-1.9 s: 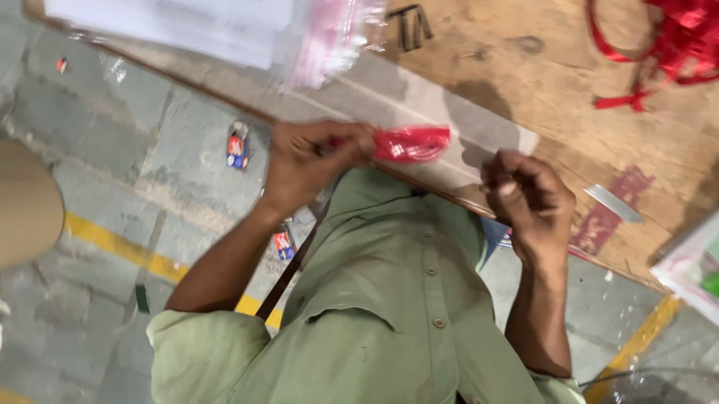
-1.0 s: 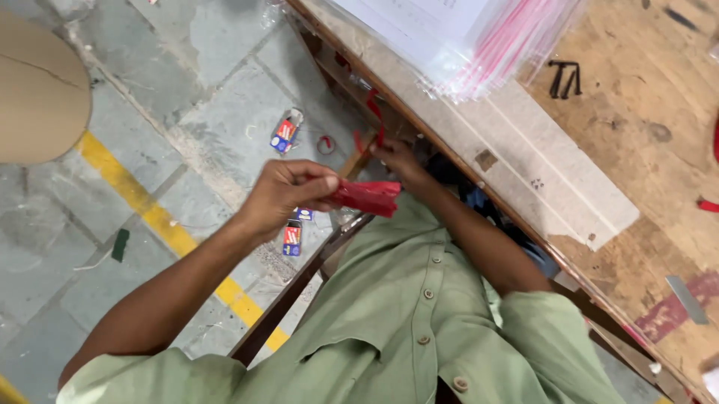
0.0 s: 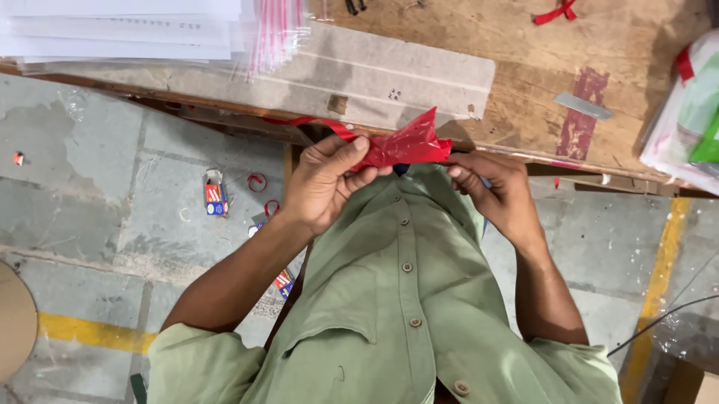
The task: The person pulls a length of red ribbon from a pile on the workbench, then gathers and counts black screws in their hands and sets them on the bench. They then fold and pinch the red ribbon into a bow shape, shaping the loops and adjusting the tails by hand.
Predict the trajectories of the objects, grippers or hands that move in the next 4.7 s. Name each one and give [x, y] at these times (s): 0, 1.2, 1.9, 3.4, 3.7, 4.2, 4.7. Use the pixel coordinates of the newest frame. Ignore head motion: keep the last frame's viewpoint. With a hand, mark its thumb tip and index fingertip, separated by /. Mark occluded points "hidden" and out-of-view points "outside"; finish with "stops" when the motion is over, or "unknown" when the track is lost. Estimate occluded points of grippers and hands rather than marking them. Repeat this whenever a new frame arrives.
rolled red plastic packet: [399, 146] [410, 130] [439, 171] [434, 96] [437, 95] [429, 123] [437, 125]
long red ribbon strand: [320, 122] [331, 116] [365, 141] [366, 142] [365, 117] stops
left hand: [360, 145]/[371, 140] [369, 127]/[380, 117] [414, 177]/[417, 165] [419, 149]/[438, 141] [425, 132]/[433, 129] [425, 120]/[436, 106] [424, 125]/[433, 130]
right hand: [446, 174]/[445, 165] [457, 171]/[456, 162] [431, 139]/[425, 142] [457, 77]/[456, 88] [454, 79]/[454, 89] [472, 92]/[461, 97] [461, 89]/[450, 93]

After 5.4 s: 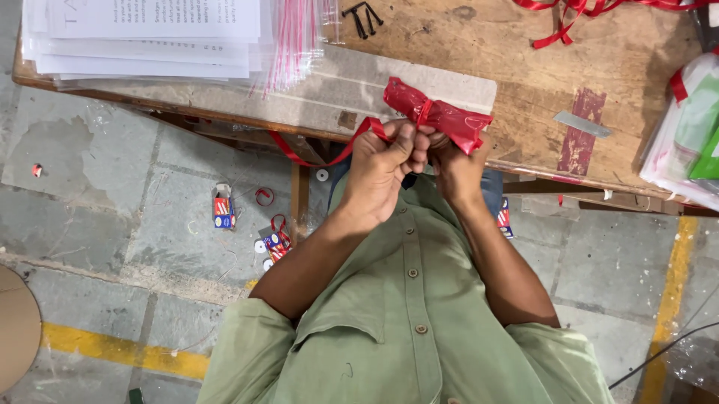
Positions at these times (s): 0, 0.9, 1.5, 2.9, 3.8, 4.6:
rolled red plastic packet: [436, 114] [418, 104] [427, 104] [458, 137] [451, 131] [453, 122]
long red ribbon strand: [357, 135] [364, 117] [373, 117] [383, 137] [377, 134] [379, 131]
left hand: [410, 131]/[424, 136] [431, 104]/[436, 113] [443, 110]/[441, 122] [448, 135]/[447, 132] [449, 131]/[447, 135] [454, 122]/[452, 124]
right hand: [428, 134]/[428, 128] [426, 140]/[434, 122] [447, 143]/[438, 124] [475, 117]/[463, 105] [452, 166]/[450, 143] [455, 156]/[467, 123]

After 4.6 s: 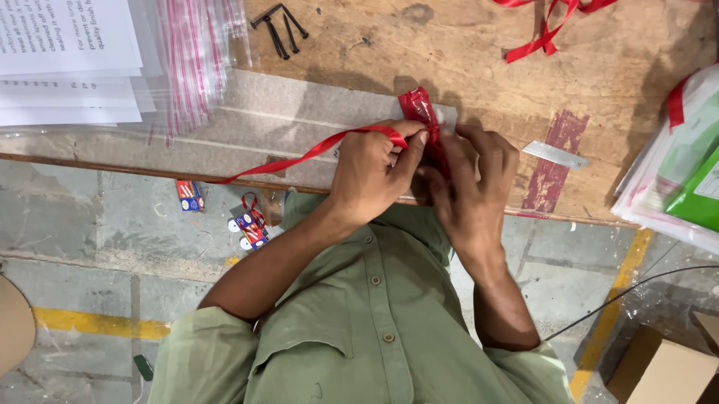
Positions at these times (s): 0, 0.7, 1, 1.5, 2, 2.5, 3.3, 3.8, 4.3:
rolled red plastic packet: [429, 128] [433, 133] [437, 124] [420, 93] [425, 92] [431, 91] [433, 127] [420, 126] [422, 126]
long red ribbon strand: [328, 144] [332, 141] [331, 128] [309, 133] [376, 84] [370, 135] [340, 159] [312, 199] [290, 222]
left hand: [427, 134]/[427, 129] [428, 135]/[426, 131] [432, 125]/[428, 129] [436, 118]/[428, 121] [473, 89]/[475, 75] [460, 150]/[472, 117] [418, 159]/[422, 147] [417, 156]/[433, 126] [414, 155]/[428, 133]
right hand: [431, 169]/[447, 133] [452, 146]/[460, 135] [428, 168]/[444, 141] [428, 147]/[437, 130] [472, 82]/[477, 75] [475, 116]/[486, 114] [458, 116]/[458, 118] [446, 125]/[443, 121] [454, 133]/[451, 122]

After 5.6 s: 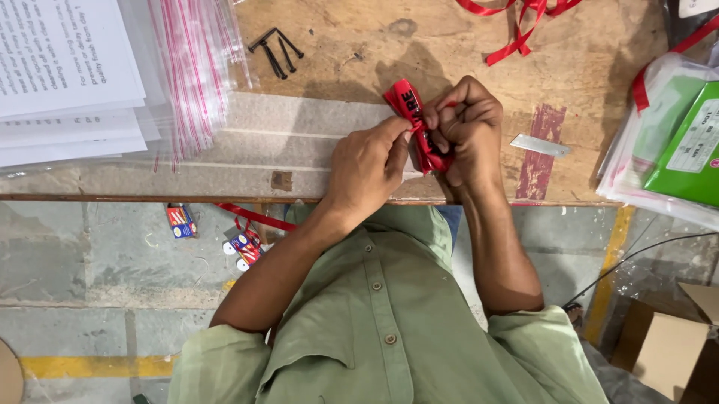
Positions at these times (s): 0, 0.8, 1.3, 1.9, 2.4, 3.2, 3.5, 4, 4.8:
rolled red plastic packet: [417, 128] [404, 131] [407, 134] [411, 144] [408, 134] [403, 134] [401, 134] [408, 129] [414, 139]
long red ribbon strand: [264, 219] [350, 225] [257, 220] [273, 211] [342, 218] [340, 225] [336, 227] [338, 225] [250, 227]
left hand: [409, 135]/[410, 129] [400, 125]/[408, 127] [404, 135]/[409, 128] [397, 157]/[410, 122] [402, 130]/[405, 129] [399, 125]/[402, 133] [397, 125]/[401, 135] [402, 125]/[404, 128] [398, 136]/[402, 134]
right hand: [434, 112]/[446, 112] [432, 113]/[436, 116] [410, 112]/[407, 102] [414, 112]/[403, 103] [427, 157]/[425, 131] [430, 126]/[430, 117] [421, 128]/[423, 118] [425, 119]/[422, 111] [419, 120]/[412, 131]

